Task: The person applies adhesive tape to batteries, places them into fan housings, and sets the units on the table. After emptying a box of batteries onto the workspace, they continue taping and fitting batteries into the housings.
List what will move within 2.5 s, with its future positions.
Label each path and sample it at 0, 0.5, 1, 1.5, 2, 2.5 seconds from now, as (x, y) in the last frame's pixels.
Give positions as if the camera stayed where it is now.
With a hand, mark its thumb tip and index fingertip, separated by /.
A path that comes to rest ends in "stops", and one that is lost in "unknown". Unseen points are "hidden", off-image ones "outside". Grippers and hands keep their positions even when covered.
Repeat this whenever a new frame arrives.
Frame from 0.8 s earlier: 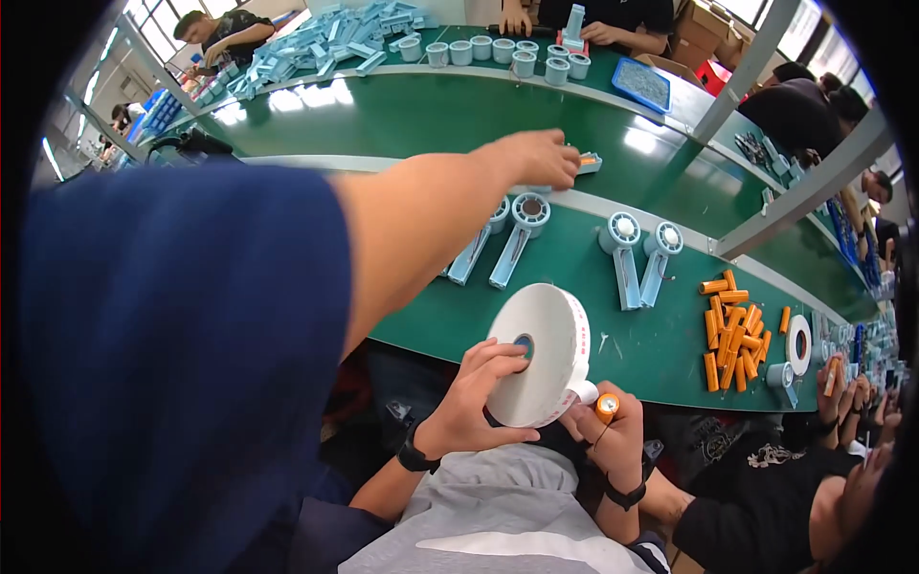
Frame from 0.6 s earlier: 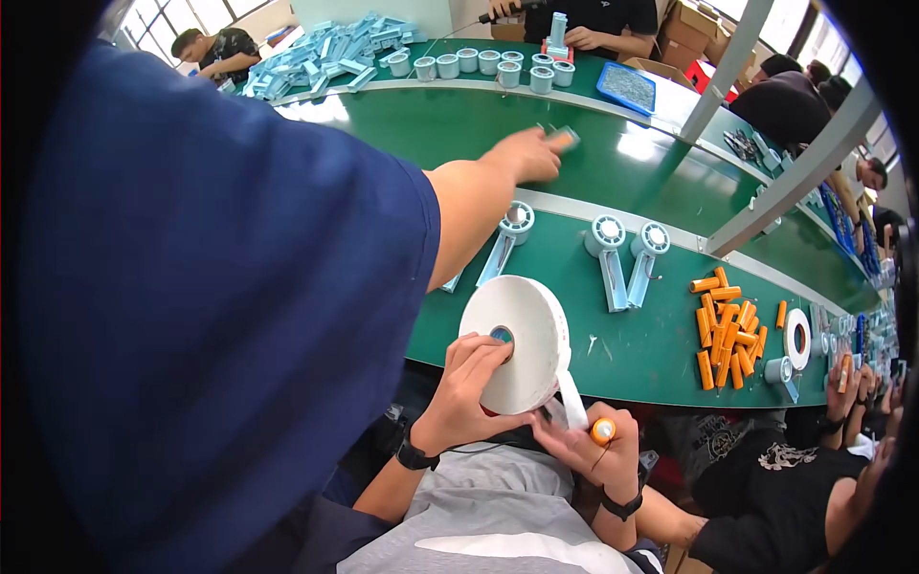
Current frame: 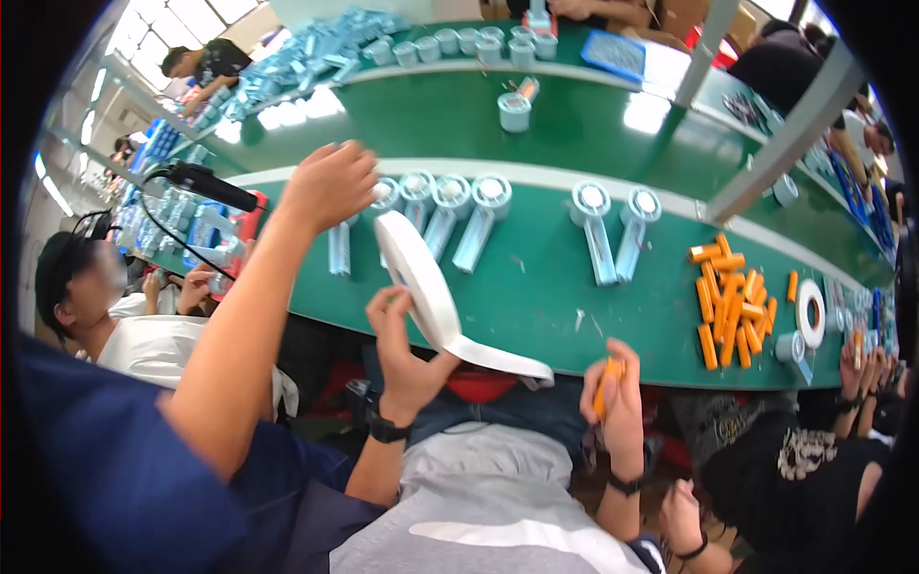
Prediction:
white tape roll: (416, 281) (442, 330) (440, 333) (445, 337) (434, 327) (441, 319)
orange cylindrical battery: (609, 387) (578, 354) (592, 320) (550, 324) (493, 328) (513, 323)
left hand: (460, 346)/(423, 299) (476, 393)/(441, 338) (477, 398)/(438, 343) (477, 395)/(437, 341) (468, 378)/(436, 332) (476, 369)/(448, 327)
right hand: (605, 376)/(602, 349) (584, 338)/(572, 321) (604, 316)/(615, 310) (584, 333)/(566, 313) (495, 319)/(491, 291) (513, 307)/(513, 288)

